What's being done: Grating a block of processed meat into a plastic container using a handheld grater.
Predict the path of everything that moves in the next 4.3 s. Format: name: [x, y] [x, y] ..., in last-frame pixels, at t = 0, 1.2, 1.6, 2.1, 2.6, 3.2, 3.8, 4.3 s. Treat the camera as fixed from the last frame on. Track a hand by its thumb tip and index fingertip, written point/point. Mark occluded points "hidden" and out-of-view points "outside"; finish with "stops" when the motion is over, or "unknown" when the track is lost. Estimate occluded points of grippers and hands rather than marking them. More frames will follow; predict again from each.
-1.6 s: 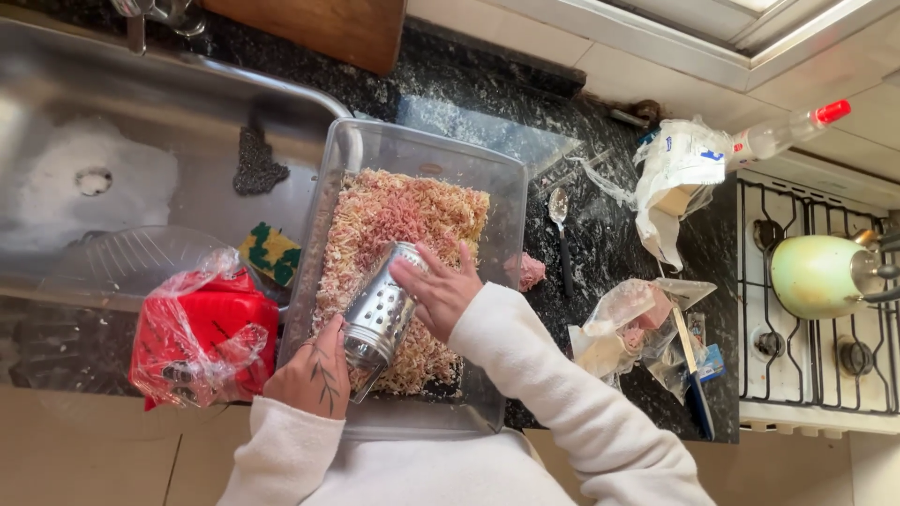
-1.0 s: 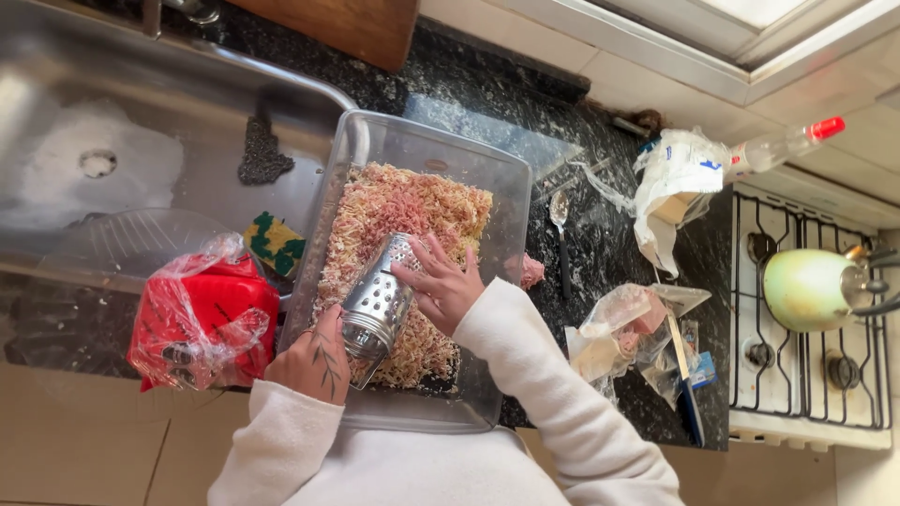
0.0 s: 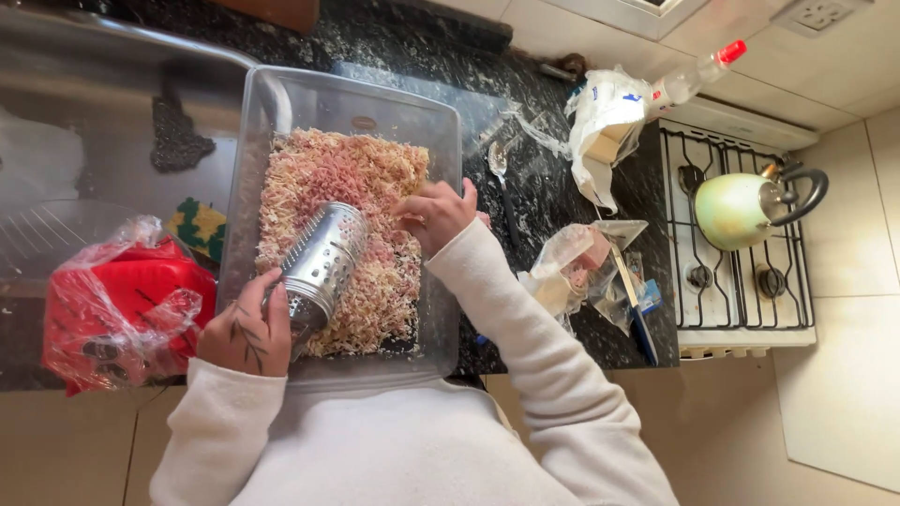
cylindrical metal grater: [319, 264] [308, 289] [321, 281] [308, 280] [307, 273] [257, 274] [316, 263] [314, 265]
blue-handled spoon: [482, 339] [495, 304] [511, 299] [355, 244] [341, 234] [302, 194] [366, 204] [357, 202]
left hand: [280, 291]/[276, 273] [274, 299]/[273, 295] [281, 301]/[279, 288] [261, 313]/[266, 287] [266, 317]/[262, 289] [226, 314]/[220, 293] [271, 305]/[268, 280] [264, 310]/[265, 286]
right hand: [402, 226]/[397, 216] [488, 315]/[509, 306] [508, 303]/[509, 287] [385, 253]/[362, 237] [370, 243]/[348, 229] [327, 209]/[302, 188] [390, 220]/[373, 202] [385, 219]/[364, 200]

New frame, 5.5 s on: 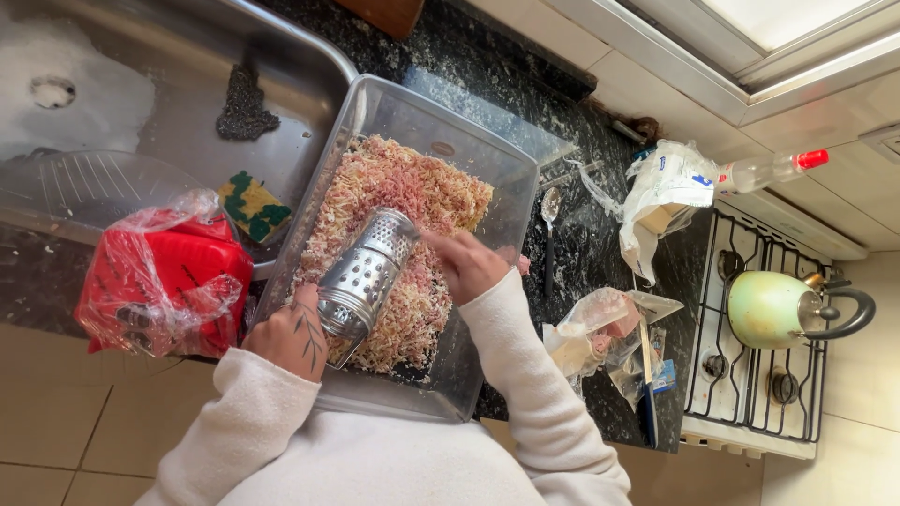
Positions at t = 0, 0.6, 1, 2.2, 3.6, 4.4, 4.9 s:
blue-handled spoon: [422, 235] [430, 239] [422, 245] [427, 230] [425, 223] [449, 229] [421, 224]
left hand: [309, 306]/[311, 297] [308, 303]/[311, 303] [305, 305]/[308, 302] [332, 308]/[325, 289] stops
right hand: [441, 256]/[424, 236] [450, 265]/[436, 240] [446, 271]/[428, 245] [446, 244]/[433, 228] [443, 234]/[431, 223] [478, 243]/[456, 224] [463, 242]/[428, 222]

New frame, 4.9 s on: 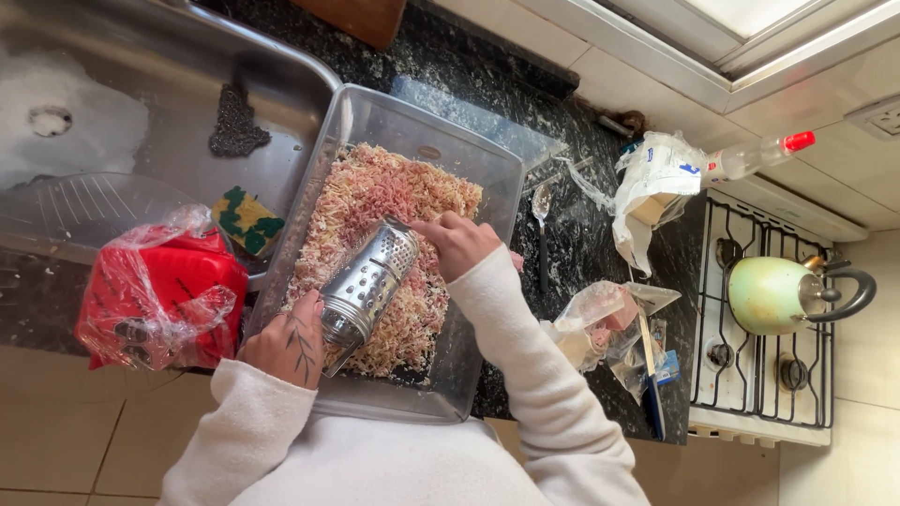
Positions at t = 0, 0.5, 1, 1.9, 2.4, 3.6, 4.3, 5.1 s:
cylindrical metal grater: [366, 285] [369, 286] [366, 288] [371, 268] [360, 238] [336, 238] [324, 239] [320, 229]
blue-handled spoon: [408, 226] [404, 217] [430, 208] [481, 235] [462, 257] [444, 262] [426, 269] [422, 253]
left hand: [319, 310]/[314, 294] [322, 312]/[316, 294] [327, 316]/[310, 289] [353, 288]/[331, 268] [252, 167]/[256, 180] [239, 151]/[247, 179] [224, 151]/[234, 179] [246, 149]/[246, 177]
right hand: [451, 242]/[415, 224] [447, 233]/[413, 214] [448, 224]/[436, 204] [487, 258]/[490, 233] [472, 274]/[467, 255] [443, 270]/[433, 253] [443, 268]/[430, 267] [446, 267]/[439, 255]

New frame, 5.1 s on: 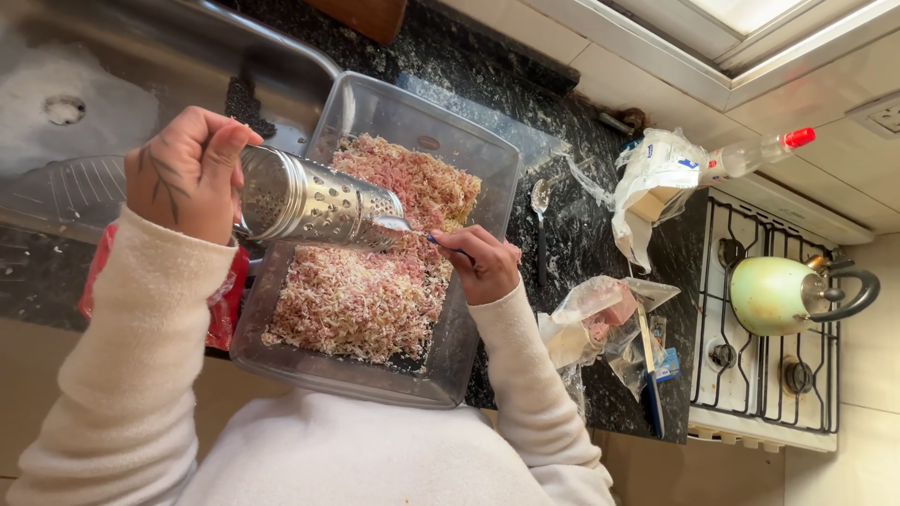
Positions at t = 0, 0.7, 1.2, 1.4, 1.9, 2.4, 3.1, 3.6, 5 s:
cylindrical metal grater: [319, 202] [320, 204] [319, 205] [317, 203] [327, 198] [344, 201] [353, 202] [351, 207] [362, 213]
blue-handled spoon: [420, 235] [441, 229] [445, 234] [432, 243] [466, 228] [467, 226] [455, 211] [459, 211] [469, 212]
left hand: [248, 120]/[249, 150] [251, 127]/[251, 157] [248, 127]/[248, 157] [246, 129]/[247, 158] [260, 148]/[255, 168] [318, 201]/[300, 198] [342, 216]/[321, 207] [329, 227]/[310, 219] [394, 287]/[403, 283]
right hand: [445, 249]/[438, 236] [468, 244]/[456, 229] [468, 247]/[462, 235] [457, 250]/[451, 249] [488, 254]/[478, 229] [487, 251]/[482, 230] [481, 244]/[471, 221] [475, 235]/[473, 214] [484, 229]/[489, 203]

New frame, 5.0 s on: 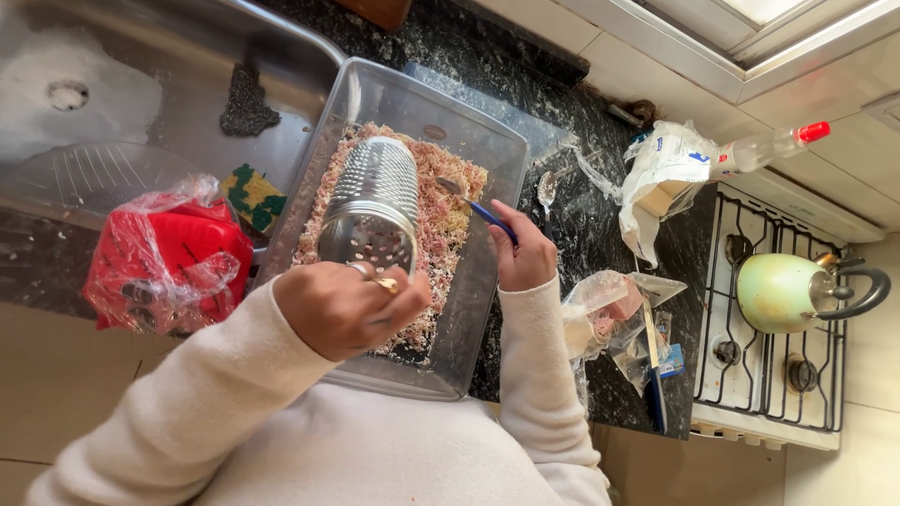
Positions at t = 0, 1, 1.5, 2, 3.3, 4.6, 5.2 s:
cylindrical metal grater: [371, 208] [293, 177] [288, 159] [290, 172] [263, 224] [262, 217] [266, 213]
blue-handled spoon: [478, 208] [465, 191] [432, 170] [432, 188] [405, 232] [392, 232] [377, 279]
left hand: [403, 285]/[413, 281] [412, 227]/[379, 172] [384, 210]/[355, 167] [384, 223]/[355, 177] [271, 259]/[234, 217] [228, 248]/[182, 220] [232, 250]/[192, 225]
right hand: [493, 225]/[499, 199] [462, 184]/[445, 165] [440, 176]/[439, 159] [445, 190]/[443, 178] [438, 229]/[426, 227] [408, 241]/[419, 239] [395, 290]/[390, 283]

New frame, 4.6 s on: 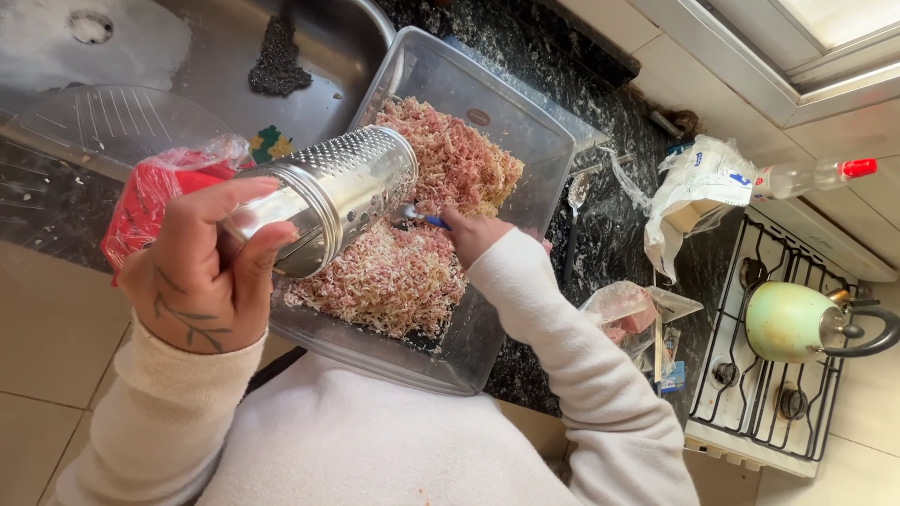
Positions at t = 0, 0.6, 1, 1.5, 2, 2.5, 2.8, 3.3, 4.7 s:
cylindrical metal grater: [332, 194] [333, 190] [352, 194] [369, 215] [386, 231] [403, 239] [400, 240] [400, 245] [385, 244]
blue-handled spoon: [429, 219] [404, 265] [445, 213] [447, 244] [468, 265] [506, 256] [513, 259] [581, 249] [559, 249]
small chunk of pink processed meat: [544, 246] [544, 246] [544, 246] [544, 246] [544, 246] [544, 246] [544, 246] [544, 246] [450, 206]
left hand: [295, 224]/[248, 186] [295, 225]/[255, 193] [323, 229]/[286, 194] [344, 244]/[315, 206] [373, 260]/[355, 226] [385, 256]/[379, 238] [386, 263]/[377, 244] [368, 253]/[360, 243] [319, 249]/[342, 248]
right hand: [446, 231]/[455, 230] [422, 279]/[415, 270] [471, 232]/[448, 204] [479, 257]/[458, 236] [504, 284]/[486, 257] [521, 279]/[532, 283] [529, 284]/[538, 278] [599, 268]/[594, 273] [446, 234]/[449, 192]

